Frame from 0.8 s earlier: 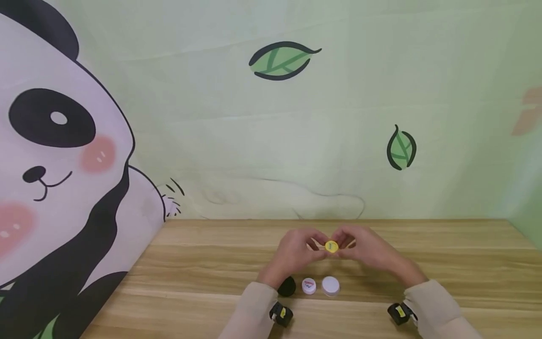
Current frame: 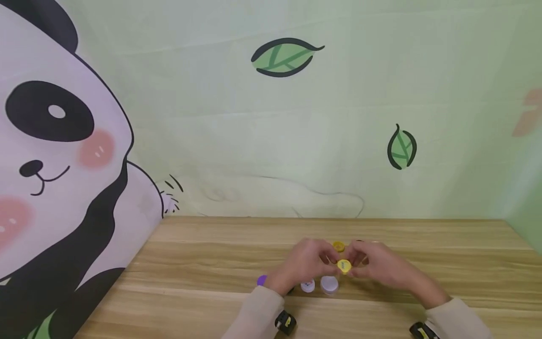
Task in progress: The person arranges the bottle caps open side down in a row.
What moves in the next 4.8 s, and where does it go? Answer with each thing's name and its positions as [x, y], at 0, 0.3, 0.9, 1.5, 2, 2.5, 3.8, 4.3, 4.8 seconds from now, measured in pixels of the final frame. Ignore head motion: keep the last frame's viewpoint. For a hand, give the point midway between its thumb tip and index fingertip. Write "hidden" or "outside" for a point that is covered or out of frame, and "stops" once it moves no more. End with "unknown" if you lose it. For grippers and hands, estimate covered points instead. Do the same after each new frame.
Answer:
yellow bottle cap: [344, 266] [346, 274] [348, 280] [349, 284] stops
left hand: [332, 259] [334, 266] [335, 272] [336, 275] [333, 266] [326, 238] stops
right hand: [334, 260] [337, 268] [338, 274] [340, 277] [338, 269] [332, 239] stops

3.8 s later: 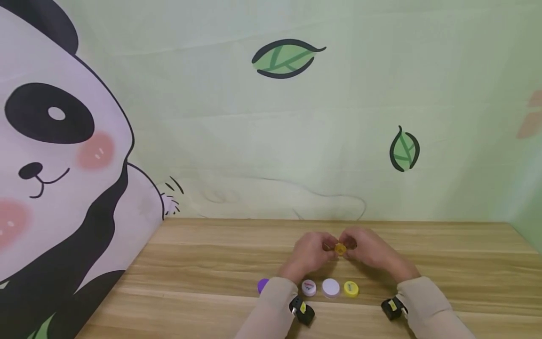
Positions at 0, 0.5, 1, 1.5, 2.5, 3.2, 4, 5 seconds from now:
orange bottle cap: [340, 249] [337, 246] [338, 244] [342, 245] [349, 251] [362, 268] [366, 282] [367, 288]
left hand: [329, 243] [326, 240] [329, 239] [331, 238] [337, 246] [349, 262] [353, 275] [354, 279]
right hand: [332, 244] [330, 239] [333, 240] [335, 237] [341, 246] [352, 263] [355, 276] [358, 280]

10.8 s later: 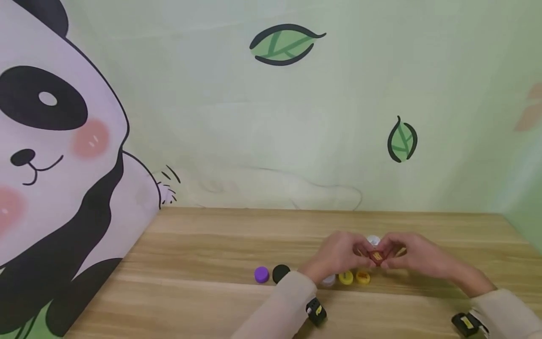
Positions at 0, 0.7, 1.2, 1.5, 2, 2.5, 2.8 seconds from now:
dark red bottle cap: [377, 256] [378, 264] [378, 269] stops
left hand: [363, 252] [362, 258] [362, 261] [363, 263] [360, 242] [357, 234] [356, 235]
right hand: [366, 253] [366, 258] [365, 263] [366, 265] [365, 248] [358, 237] [357, 237]

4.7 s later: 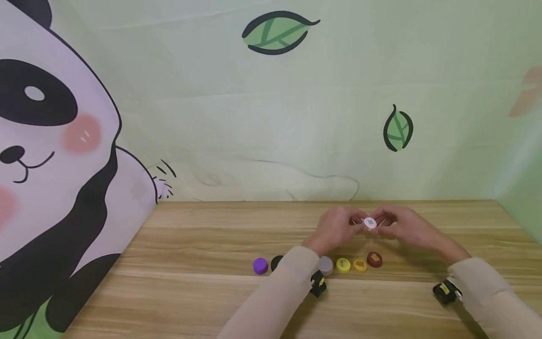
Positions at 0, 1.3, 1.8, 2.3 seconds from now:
white bottle cap with gray print: [370, 223] [391, 252] [392, 259] [392, 262]
left hand: [357, 219] [376, 247] [377, 254] [377, 256]
right hand: [359, 222] [378, 247] [380, 254] [380, 256]

